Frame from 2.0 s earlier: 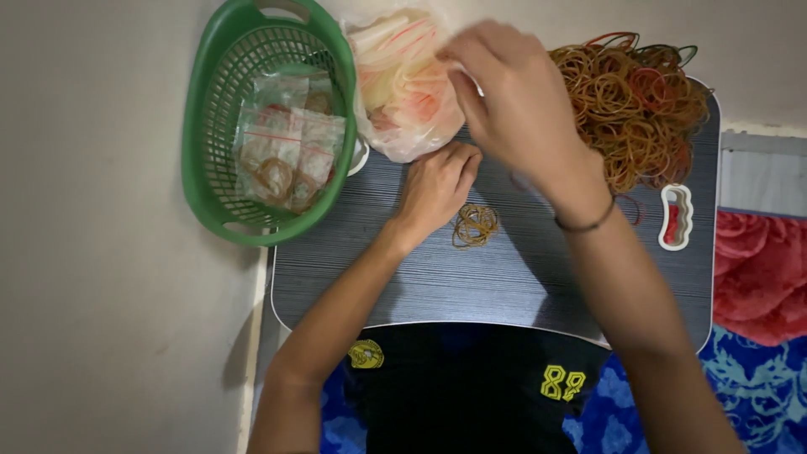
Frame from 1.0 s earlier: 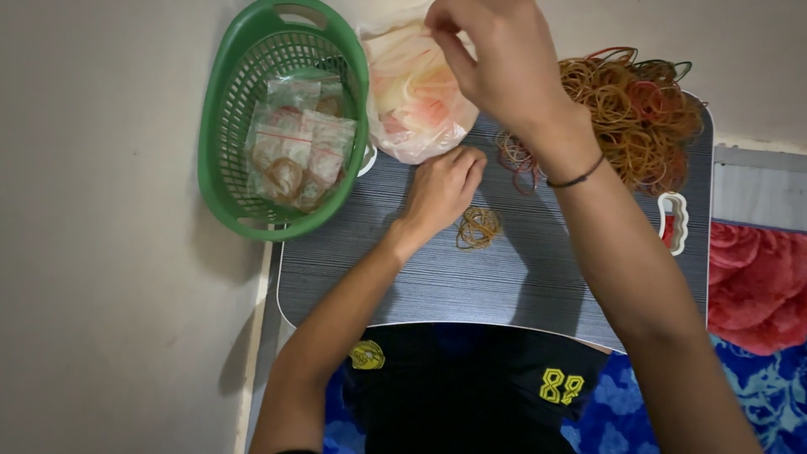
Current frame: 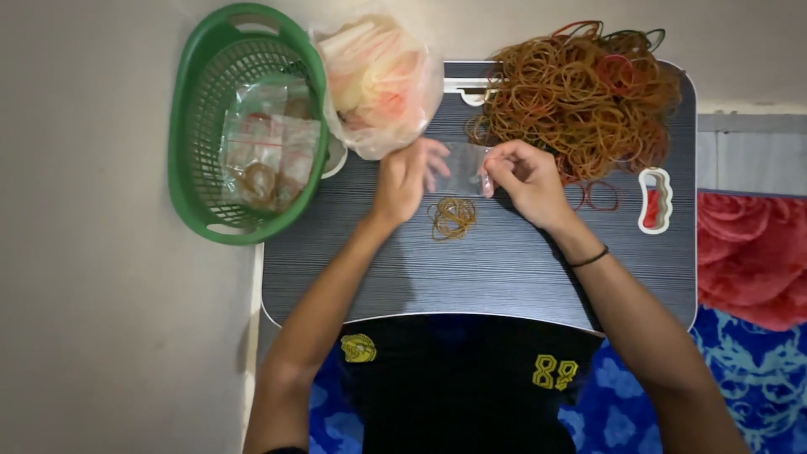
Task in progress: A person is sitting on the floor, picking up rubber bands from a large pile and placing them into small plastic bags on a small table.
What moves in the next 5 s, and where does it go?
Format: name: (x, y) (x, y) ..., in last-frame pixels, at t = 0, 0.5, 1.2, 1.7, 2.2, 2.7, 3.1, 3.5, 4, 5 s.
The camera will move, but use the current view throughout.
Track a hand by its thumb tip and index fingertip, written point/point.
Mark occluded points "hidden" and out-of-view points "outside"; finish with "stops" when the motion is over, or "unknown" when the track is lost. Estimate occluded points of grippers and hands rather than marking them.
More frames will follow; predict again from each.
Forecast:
small clear zip bag: (459, 169) (444, 203) (453, 201) (448, 192) (437, 194) (435, 209) (443, 211) (435, 210) (435, 230) (436, 236)
left hand: (418, 144)/(446, 154) (401, 189)/(388, 177) (446, 222)/(449, 219) (465, 227)/(467, 226) (466, 238)/(443, 203) (446, 231)/(415, 187) (442, 228)/(422, 202) (425, 223)/(420, 217) (453, 275)/(473, 217) (455, 262)/(452, 212)
right hand: (487, 163)/(482, 160) (463, 200)/(462, 193) (456, 214)/(455, 202) (470, 202)/(459, 188) (471, 201)/(465, 201) (459, 226)/(456, 232) (464, 217)/(461, 218) (466, 204)/(468, 202) (456, 225)/(460, 211) (448, 241)/(449, 199)

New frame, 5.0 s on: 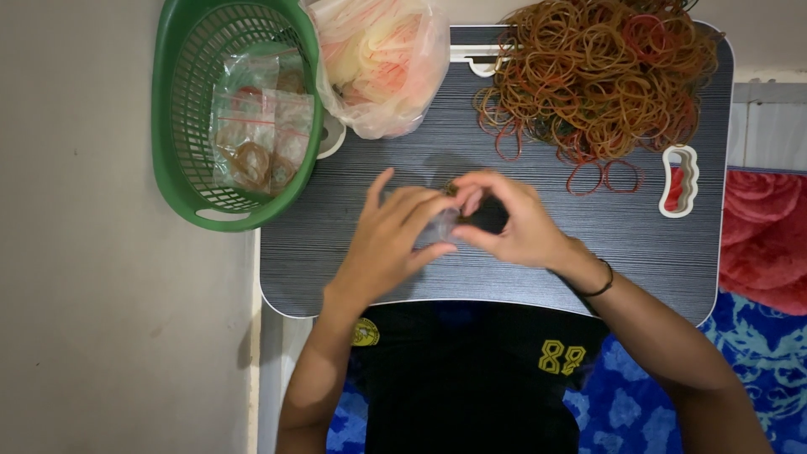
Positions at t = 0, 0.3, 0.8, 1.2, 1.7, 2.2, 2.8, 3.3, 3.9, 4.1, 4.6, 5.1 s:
small clear zip bag: (438, 223) (423, 194) (421, 181) (428, 188) (433, 196) (432, 198) (430, 196) (429, 192) (423, 183) stops
tan rubber band: hidden hidden hidden hidden hidden hidden hidden hidden hidden (459, 196) (465, 195) (473, 168)
left hand: (457, 251)/(456, 199) (438, 223)/(430, 161) (438, 207)/(433, 152) (450, 217)/(444, 158) (454, 224)/(454, 164) (455, 231)/(455, 169) (454, 226)/(452, 167) (452, 222)/(450, 165) (449, 206)/(441, 153) stops
right hand: (451, 229)/(453, 183) (487, 172)/(484, 163) (467, 200)/(466, 200) (482, 182)/(476, 182) (465, 186)/(464, 187) (458, 194)/(455, 193) (470, 188)/(447, 188) (479, 192)/(441, 189) (465, 210)/(469, 198) (469, 207)/(475, 205) (483, 209)/(486, 198) (487, 178)/(486, 175)

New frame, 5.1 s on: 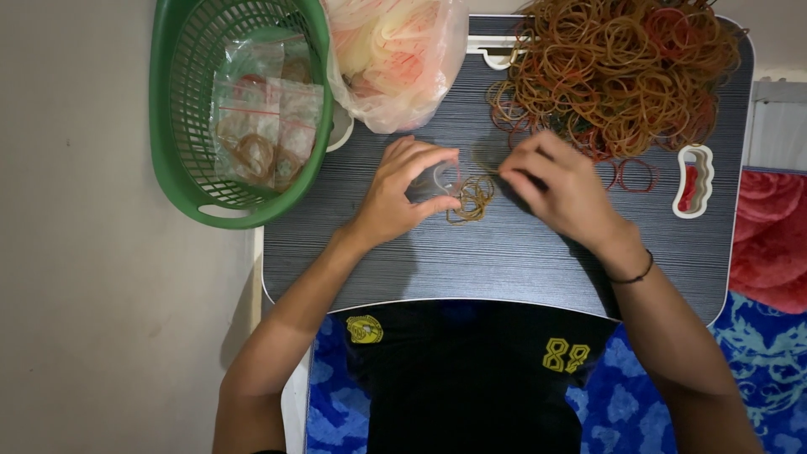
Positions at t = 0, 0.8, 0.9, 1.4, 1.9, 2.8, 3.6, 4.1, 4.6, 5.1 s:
tan rubber band: (487, 164) (484, 160) (483, 160) (476, 177) (454, 186) hidden hidden hidden hidden hidden
tan rubber band: hidden hidden hidden hidden hidden hidden hidden hidden (463, 196) (483, 170)
right hand: (501, 175)/(500, 172) (503, 162)/(508, 156) (506, 160)/(509, 154) (491, 169)/(496, 165) (462, 187)/(465, 184) (474, 195)/(455, 183) (478, 200)/(446, 197) (489, 189)/(486, 183) (473, 197)/(470, 196) (497, 161)/(496, 161)

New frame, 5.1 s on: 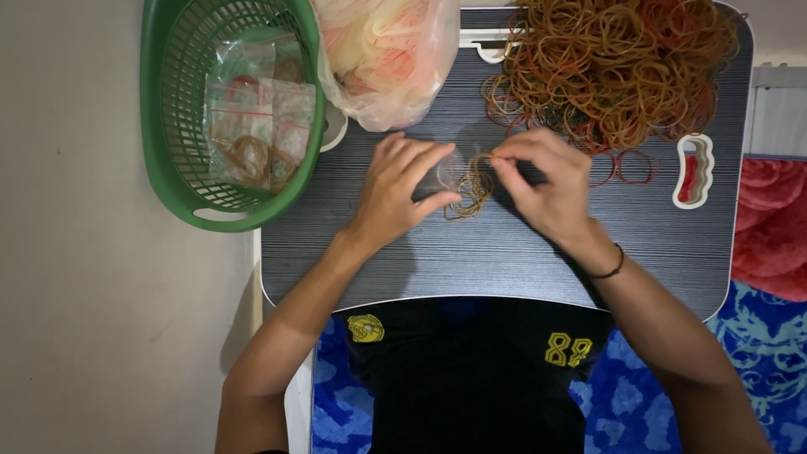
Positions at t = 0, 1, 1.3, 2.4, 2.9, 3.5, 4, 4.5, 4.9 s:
small clear zip bag: (440, 174) (440, 192) (437, 193) (439, 192) (440, 190) (434, 166) stops
tan rubber band: (478, 165) (452, 192) hidden hidden hidden hidden hidden hidden hidden
tan rubber band: hidden hidden hidden hidden hidden hidden (461, 198) (465, 192) (491, 150)
left hand: (462, 198)/(456, 145) (465, 215)/(468, 166) (465, 212)/(467, 164) (465, 213)/(466, 164) (465, 212)/(467, 163) (455, 187)/(448, 133) stops
right hand: (492, 155)/(491, 155) (456, 182)/(449, 180) (473, 178)/(444, 187) (467, 202)/(446, 197) (469, 202)/(443, 197) (483, 193)/(485, 190) (466, 200)/(465, 200) (475, 193)/(472, 195) (507, 148)/(508, 139)

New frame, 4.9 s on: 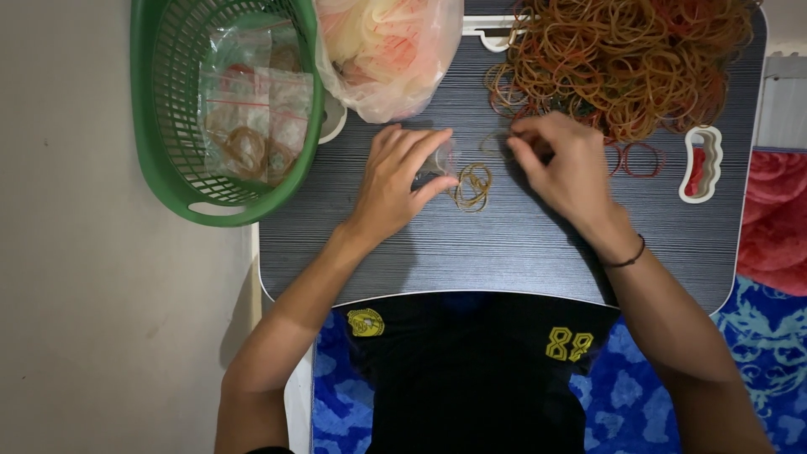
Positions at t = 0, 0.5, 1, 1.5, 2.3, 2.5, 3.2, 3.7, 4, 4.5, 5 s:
small clear zip bag: (436, 160) (437, 161) (437, 168) (443, 179) (439, 176) (440, 173) (440, 178) (440, 174) (436, 160) stops
tan rubber band: (494, 143) (496, 148) (488, 152) (454, 175) hidden hidden hidden hidden hidden hidden hidden
tan rubber band: hidden hidden hidden hidden hidden hidden hidden hidden (478, 177) (480, 175) (490, 151)
left hand: (457, 181)/(450, 128) (459, 183)/(452, 130) (461, 189)/(456, 134) (464, 202)/(467, 150) (462, 194)/(463, 147) (462, 192)/(461, 143) (463, 197)/(465, 150) (463, 193)/(463, 144) (458, 182)/(453, 130) stops
right hand: (510, 140)/(511, 131) (510, 153)/(508, 142) (503, 147)/(505, 144) (461, 170)/(464, 171) (467, 181)/(450, 178) (491, 169)/(471, 166) (471, 191)/(446, 176) (487, 187)/(449, 172) (498, 171)/(485, 167) (490, 165)/(490, 163) (508, 144)/(507, 143)

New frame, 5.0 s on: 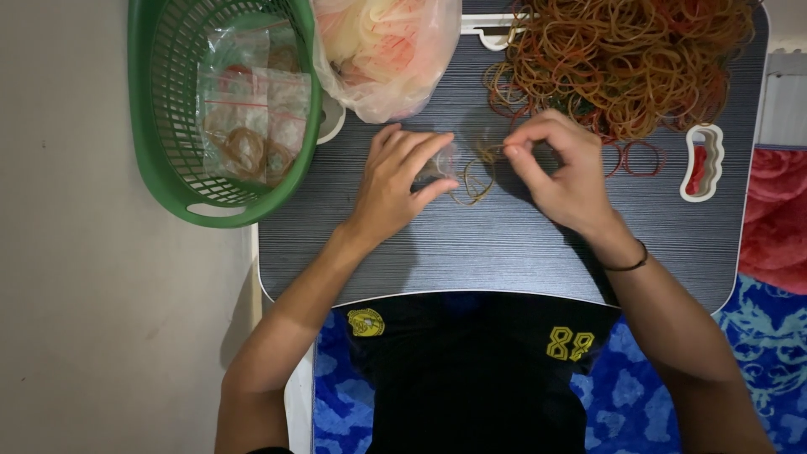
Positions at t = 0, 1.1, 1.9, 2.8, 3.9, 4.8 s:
tan rubber band: (489, 150) (454, 171) hidden hidden hidden hidden
right hand: (507, 144)/(506, 142) (465, 171)/(463, 169) (477, 187)/(458, 176) (508, 154)/(483, 154) (507, 170)/(506, 163) (500, 172)/(501, 167)

